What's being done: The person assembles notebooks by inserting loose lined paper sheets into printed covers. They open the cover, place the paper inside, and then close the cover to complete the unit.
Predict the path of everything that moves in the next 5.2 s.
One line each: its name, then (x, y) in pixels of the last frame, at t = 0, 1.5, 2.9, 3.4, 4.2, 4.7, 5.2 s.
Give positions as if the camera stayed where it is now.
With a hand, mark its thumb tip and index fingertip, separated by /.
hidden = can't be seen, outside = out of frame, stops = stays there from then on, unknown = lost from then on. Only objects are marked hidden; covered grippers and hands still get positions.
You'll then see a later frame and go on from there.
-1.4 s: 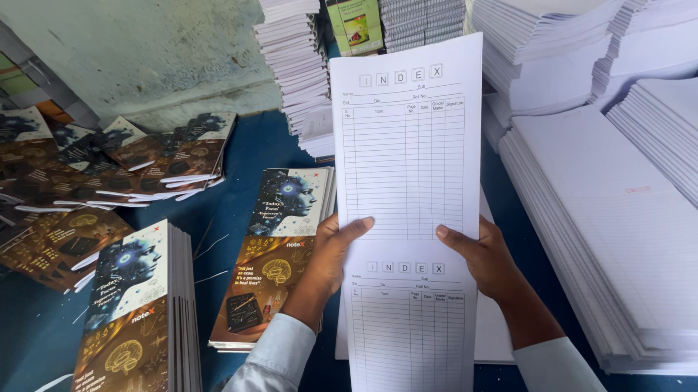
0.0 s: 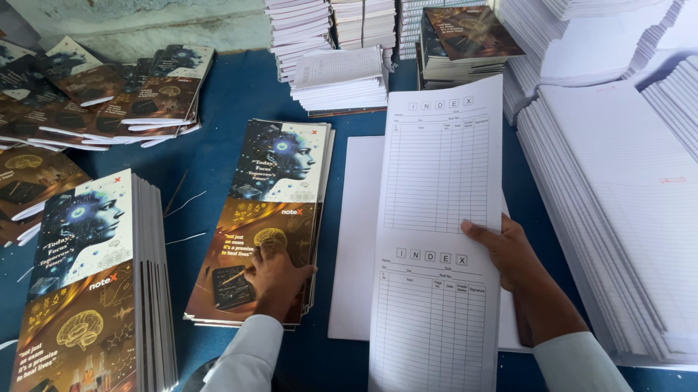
printed noteX notebook cover: (265, 216) (425, 196) (448, 213) (452, 206) stops
paper bundle with index page: (438, 242) (460, 240) (503, 257) (505, 258) hidden hidden hidden
left hand: (315, 273)/(272, 243) (410, 264)/(407, 253) (373, 205)/(380, 206) (364, 203)/(385, 207) (363, 200)/(381, 210) (361, 201)/(380, 208) (366, 199)/(381, 216)
right hand: (464, 226)/(465, 217) (486, 222)/(490, 215) (500, 211)/(497, 193) (495, 214)/(489, 202) (485, 229)/(479, 217) (483, 231)/(476, 219) (482, 224)/(477, 206)

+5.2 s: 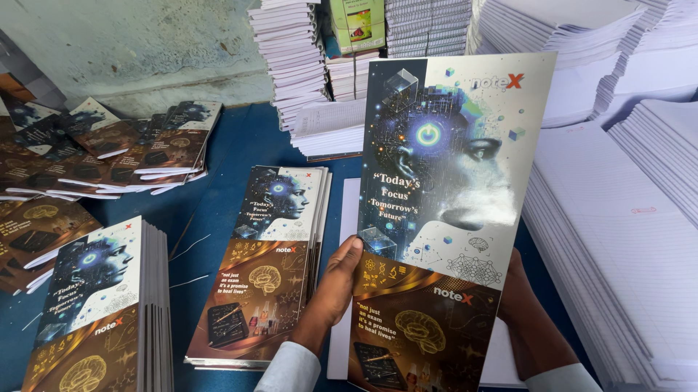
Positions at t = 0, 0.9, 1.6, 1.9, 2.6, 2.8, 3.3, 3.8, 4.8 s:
printed noteX notebook cover: (438, 242) (434, 254) (405, 244) (381, 228) (334, 233) (287, 241) (101, 267) outside (43, 342)
left hand: (357, 237)/(372, 252) (386, 258)/(386, 248) (362, 244)/(362, 233) (344, 227)/(342, 217) (293, 229)/(275, 188) (247, 235)/(232, 191) (48, 265)/(33, 221) outside (35, 330)/(29, 320)
right hand: (467, 258)/(461, 241) (493, 232)/(472, 235) (448, 269)/(439, 252) (430, 281)/(423, 262) (384, 286)/(377, 261) (339, 293)/(336, 265) (171, 316)/(178, 273) (75, 358)/(95, 306) (89, 370)/(105, 333)

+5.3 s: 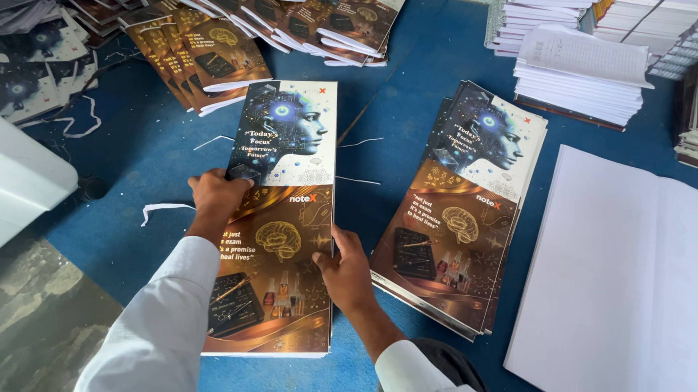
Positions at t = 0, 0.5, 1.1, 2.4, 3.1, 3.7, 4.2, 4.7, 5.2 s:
large white index sheet: (627, 272) (627, 272) (627, 272) (627, 272) (627, 272) (627, 272) (627, 272) (619, 287) (623, 288)
left hand: (250, 182)/(229, 178) (256, 187)/(226, 162) (247, 340)/(196, 349) (236, 371)/(239, 379) (460, 313)/(430, 286) (602, 339)/(578, 311) (542, 320)/(517, 295) (575, 322)/(554, 311) (610, 336)/(567, 314)
right hand: (314, 256)/(330, 222) (320, 257)/(335, 225) (320, 270)/(336, 240) (347, 256)/(365, 222) (600, 288)/(612, 247) outside outside/(624, 381) outside/(607, 384) outside/(596, 375)

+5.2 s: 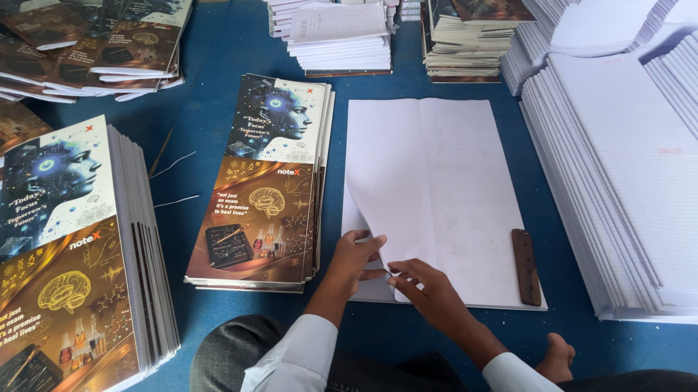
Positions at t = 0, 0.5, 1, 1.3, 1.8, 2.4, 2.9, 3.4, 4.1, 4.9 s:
left hand: (384, 236)/(368, 234) (378, 233)/(367, 235) (368, 229)/(352, 221) (361, 217)/(359, 211) (374, 220)/(349, 217) (353, 232)/(345, 225) (349, 226)/(342, 222) (339, 225)/(334, 222) (354, 222)/(346, 216) (354, 221)/(346, 215)
right hand: (392, 280)/(389, 270) (403, 268)/(401, 269) (406, 261)/(410, 265) (415, 250)/(416, 270) (401, 268)/(402, 266) (521, 262)/(542, 252) (521, 268)/(535, 257) (523, 266)/(539, 257) (607, 210)/(634, 191) (635, 227)/(659, 210)

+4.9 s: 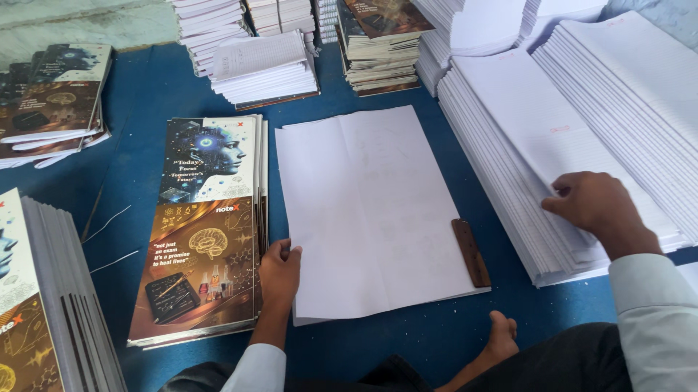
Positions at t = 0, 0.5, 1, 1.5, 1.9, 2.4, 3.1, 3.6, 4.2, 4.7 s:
large white index sheet: (363, 209) (365, 206) (367, 204) (367, 204) (365, 205) (358, 210) (341, 216) (339, 215) (339, 216) (331, 213)
folded bundle of lined sheets: (542, 142) (536, 142) (533, 147) (529, 151) (529, 151) (428, 171) (391, 200) stops
left hand: (298, 249)/(290, 245) (299, 249)/(292, 246) (299, 248)/(290, 243) (297, 248)/(288, 243) (294, 245)/(289, 239) (282, 244)/(277, 236) (276, 243)/(271, 230) (278, 243)/(275, 231) (281, 241)/(276, 230) (322, 225)/(326, 216)
right hand: (547, 206)/(563, 187) (537, 182)/(561, 182) (554, 179)/(610, 177) (557, 182)/(591, 191) (565, 166)/(574, 156) (460, 185)/(457, 175) (415, 208)/(420, 193) (411, 206)/(415, 190) (412, 212)/(420, 198) (412, 217)/(420, 210)

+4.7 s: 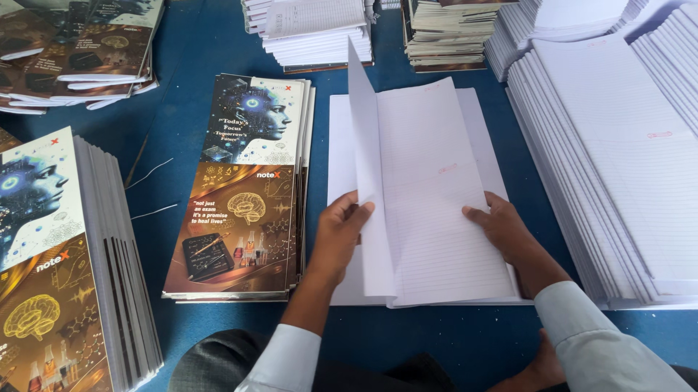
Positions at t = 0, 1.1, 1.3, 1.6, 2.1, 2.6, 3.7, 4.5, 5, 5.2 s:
large white index sheet: (378, 194) (415, 195) (415, 194) (417, 195) (411, 193) (380, 193) (385, 197) (367, 164) (428, 165) (440, 162)
folded bundle of lined sheets: (438, 189) (461, 195) (462, 196) (462, 195) (457, 197) (426, 200) (430, 202) (427, 160) (461, 163) (446, 162)
left hand: (372, 206)/(374, 197) (455, 248)/(448, 227) (457, 249)/(448, 229) (460, 245)/(445, 231) (382, 220)/(378, 210) (382, 217)/(372, 208) (364, 203)/(354, 195) (352, 156)/(362, 151) (398, 172)/(399, 143) (404, 160)/(403, 144)
right hand: (466, 210)/(473, 203) (473, 201)/(452, 225) (462, 204)/(447, 228) (464, 209)/(451, 230) (462, 221)/(449, 229) (446, 208)/(450, 219) (439, 198)/(440, 195) (458, 185)/(449, 176) (460, 185)/(444, 187) (458, 191)/(445, 188)

